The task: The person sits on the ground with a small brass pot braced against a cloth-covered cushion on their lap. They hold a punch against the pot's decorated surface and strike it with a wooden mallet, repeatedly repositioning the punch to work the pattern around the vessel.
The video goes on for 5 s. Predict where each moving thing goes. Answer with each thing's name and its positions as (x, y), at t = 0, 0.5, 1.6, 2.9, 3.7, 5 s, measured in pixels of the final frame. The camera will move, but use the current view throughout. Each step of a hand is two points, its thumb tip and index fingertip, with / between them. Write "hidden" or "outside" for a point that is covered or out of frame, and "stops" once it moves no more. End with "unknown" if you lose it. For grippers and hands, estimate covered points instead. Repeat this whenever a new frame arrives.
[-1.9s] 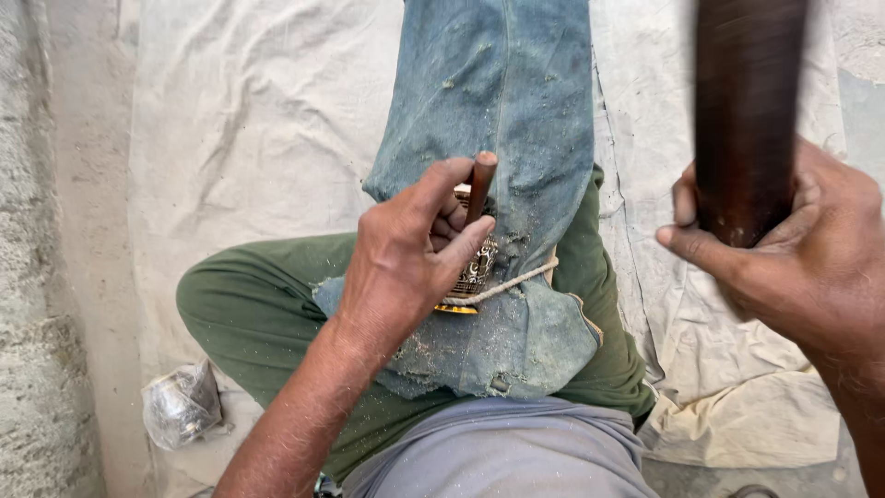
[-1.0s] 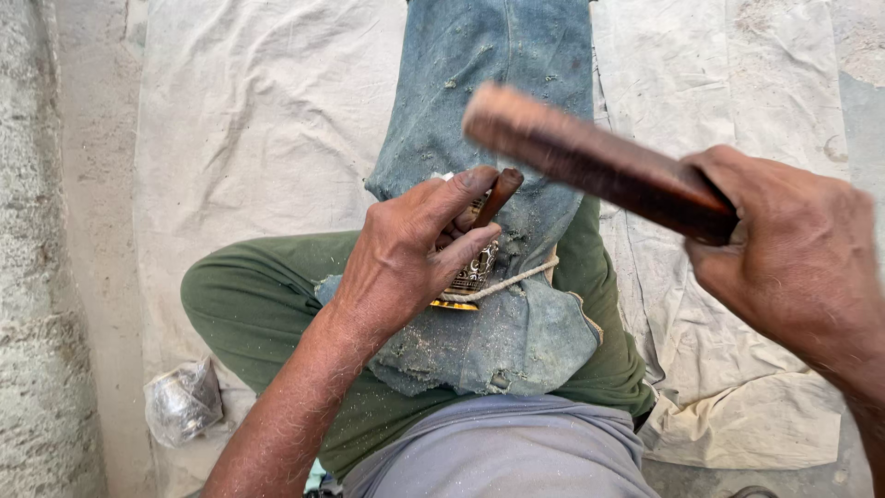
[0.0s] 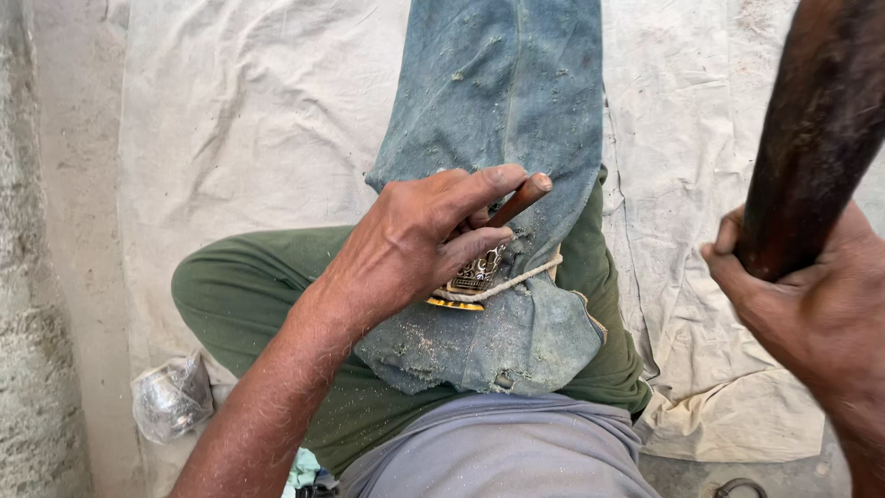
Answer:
dark wooden mallet stick: (813, 138) (722, 208) (735, 212) (678, 182) (775, 168) (748, 139)
small brown punch: (513, 206) (516, 211) (519, 215) (505, 189) (521, 192) (485, 220)
left hand: (504, 245)/(527, 176) (504, 249)/(530, 177) (509, 249)/(535, 179) (505, 230)/(511, 167) (513, 235)/(536, 170) (501, 246)/(492, 195)
right hand: (709, 244)/(732, 218) (704, 262)/(729, 245) (709, 265)/(734, 248) (718, 224)/(730, 201) (707, 265)/(726, 245) (698, 229)/(721, 195)

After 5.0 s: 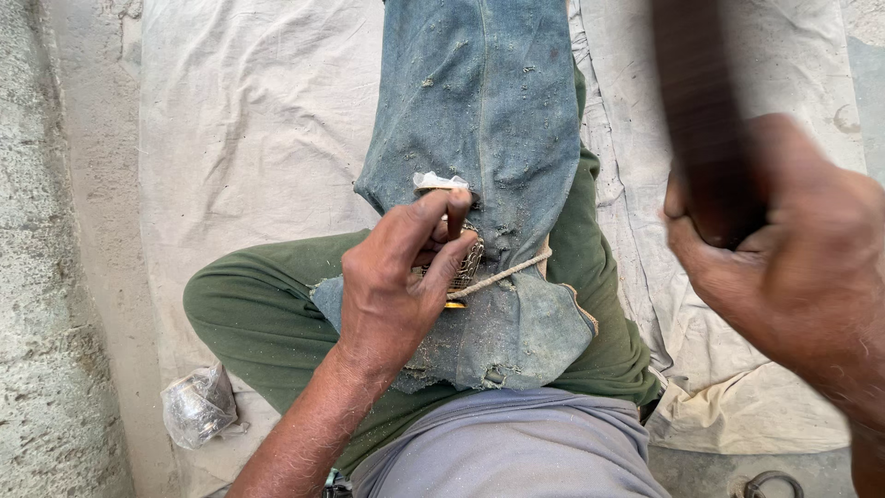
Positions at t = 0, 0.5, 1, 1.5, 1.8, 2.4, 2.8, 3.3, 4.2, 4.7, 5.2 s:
dark wooden mallet stick: (705, 118) (555, 142) (520, 213) (523, 221) (550, 217) (652, 153) (486, 159) (470, 138) (495, 103) (504, 112) (520, 153)
small brown punch: (456, 217) (383, 249) (376, 238) (374, 229) (393, 240) (403, 239) (391, 241) (409, 231) (421, 229) (430, 226) (435, 223)
small engraved brass pot: (459, 255) (459, 255) (444, 244) (449, 244) stops
left hand: (475, 242)/(459, 193) (423, 251)/(386, 215) (399, 261)/(382, 216) (400, 260)/(387, 220) (413, 268)/(409, 232) (429, 256)/(400, 213) (427, 246)/(379, 217) (439, 251)/(402, 207) (447, 255)/(415, 201) (453, 259)/(420, 199) (452, 253)/(423, 194)
right hand: (666, 212)/(684, 176) (614, 208)/(625, 173) (496, 309)/(495, 242) (502, 295)/(503, 247) (506, 319)/(513, 268) (590, 268)/(641, 185) (576, 195)/(514, 103) (580, 175)/(506, 99) (595, 190)/(547, 97) (578, 207)/(543, 107) (580, 205)/(551, 132)

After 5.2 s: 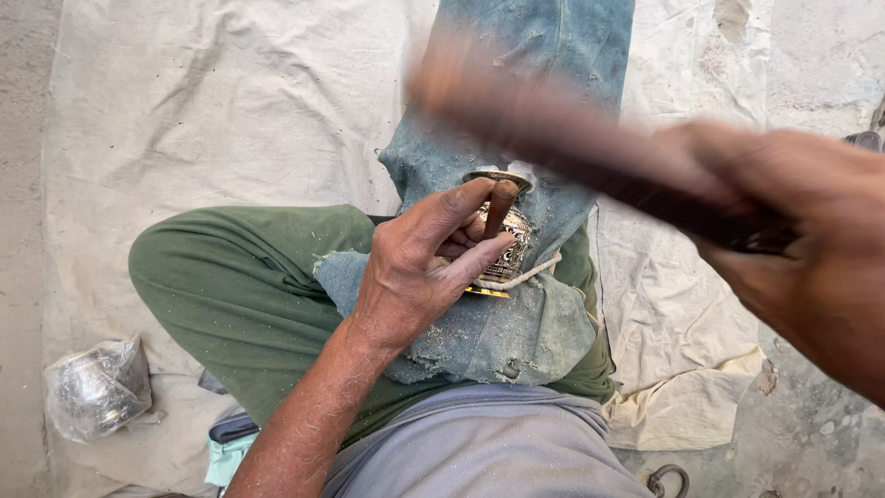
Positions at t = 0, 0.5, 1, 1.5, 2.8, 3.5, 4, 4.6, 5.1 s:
dark wooden mallet stick: (615, 159) (601, 199) (578, 169) (582, 63) (852, 163) (717, 176) (729, 207) (809, 188) (612, 108)
small brown punch: (496, 213) (497, 227) (504, 223) (443, 215) (502, 213) (517, 220) (534, 227) (504, 168) (437, 197)
left hand: (507, 246)/(493, 181) (508, 249)/(492, 211) (509, 255)/(509, 195) (480, 232)/(441, 209) (517, 248)/(506, 190) (522, 257)/(520, 197) (525, 259)/(553, 202) (510, 215)/(513, 142) (476, 206)/(443, 194)
right hand: (667, 220)/(657, 146) (675, 236)/(660, 153) (639, 233)/(654, 141) (658, 155)/(650, 69) (721, 241)/(787, 262) (711, 278)/(744, 243) (712, 313)/(762, 298) (705, 289)/(731, 241) (738, 144)/(703, 64)

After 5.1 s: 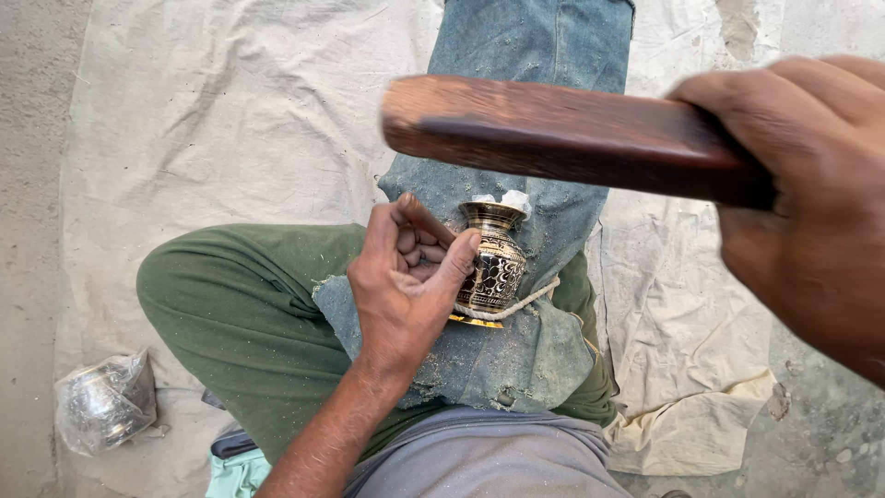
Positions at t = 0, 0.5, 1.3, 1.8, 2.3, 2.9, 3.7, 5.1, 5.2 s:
dark wooden mallet stick: (602, 141) (506, 82) (475, 116) (486, 77) (552, 129) (596, 51) (565, 104) (678, 198) (824, 136)
small brown punch: (431, 224) (438, 227) (431, 228) (435, 225) (439, 225) (442, 224) (441, 233) (512, 204) (486, 195)
left hand: (470, 233)/(437, 221) (477, 239)/(438, 230) (472, 239)/(434, 220) (472, 240)/(434, 202) (473, 241)/(430, 199) (475, 240)/(433, 195) (482, 242)/(445, 233) (515, 248)/(525, 187) (506, 229)/(490, 170)
right hand: (728, 179)/(690, 103) (640, 90)/(575, 48) (638, 101)/(597, 88) (682, 118)/(625, 86) (681, 114)/(638, 105) (743, 121)/(679, 109) (658, 156)/(652, 66) (717, 260)/(744, 225) (735, 245)/(762, 192)

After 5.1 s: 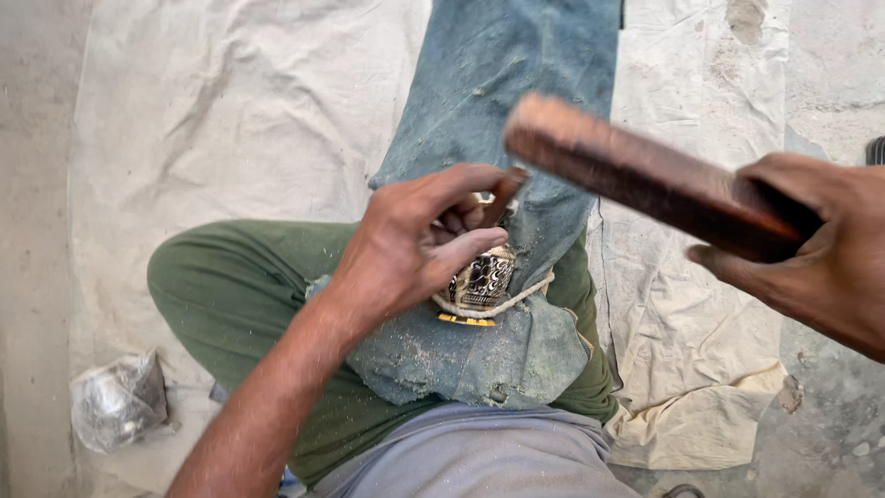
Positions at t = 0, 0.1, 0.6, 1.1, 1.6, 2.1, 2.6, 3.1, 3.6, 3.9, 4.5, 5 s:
dark wooden mallet stick: (675, 191) (823, 124) (605, 113) (660, 158) (652, 145) (691, 95) (807, 93) (678, 160) (686, 181) (658, 239) (723, 311) (703, 367)
small brown punch: (499, 202) (472, 193) (457, 196) (468, 203) (467, 196) (470, 198) (477, 201) (479, 209) (494, 206) (294, 277) (543, 248) (563, 284)
left hand: (504, 246)/(512, 185) (493, 227)/(475, 168) (489, 230)/(461, 187) (490, 228)/(464, 179) (489, 228)/(469, 175) (489, 228)/(469, 169) (492, 230)/(478, 174) (497, 232)/(478, 184) (504, 243)/(494, 187) (318, 298)/(294, 261) (526, 287)/(558, 229) (556, 292)/(585, 276)
right hand: (715, 254)/(742, 217) (732, 238)/(760, 183) (679, 188)/(666, 101) (718, 180)/(694, 103) (700, 188)/(692, 126) (702, 187)/(716, 110) (737, 202)/(770, 201) (722, 200)/(737, 173) (750, 226)/(743, 164) (623, 287)/(639, 276) (626, 386)/(660, 333) (592, 408)/(617, 377)

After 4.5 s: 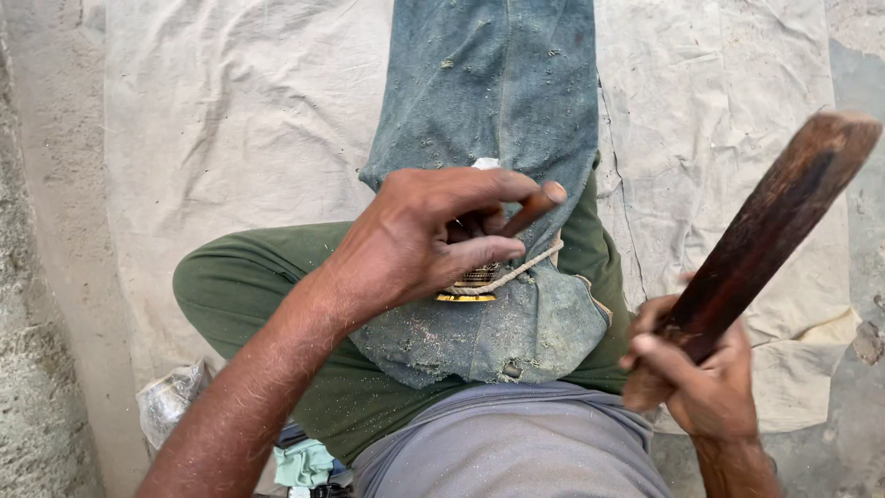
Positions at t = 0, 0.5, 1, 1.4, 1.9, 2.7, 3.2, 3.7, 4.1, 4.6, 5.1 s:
dark wooden mallet stick: (750, 256) (736, 320) (660, 329) (672, 321) (773, 298) (758, 277) (767, 284) (719, 279) (820, 270) (709, 317) (760, 318)
small brown punch: (527, 213) (554, 247) (556, 261) (552, 252) (547, 243) (540, 238) (535, 236) (529, 235) (519, 230) (528, 258) (521, 233)
left hand: (515, 256)/(539, 191) (547, 257)/(576, 237) (527, 261)/(584, 247) (554, 265)/(572, 238) (527, 259)/(565, 225) (514, 255)/(553, 214) (518, 251)/(554, 211) (506, 251)/(547, 200) (509, 258)/(538, 212) (504, 273)/(561, 237) (514, 254)/(555, 224)
right hand: (650, 349)/(682, 288) (618, 375)/(642, 341) (626, 374)/(645, 358) (638, 359)/(660, 351) (659, 343)/(673, 326) (681, 331)/(709, 317) (713, 333)/(750, 312) (707, 332)/(743, 311) (696, 334)/(728, 297) (684, 369)/(710, 347) (660, 348)/(676, 337)

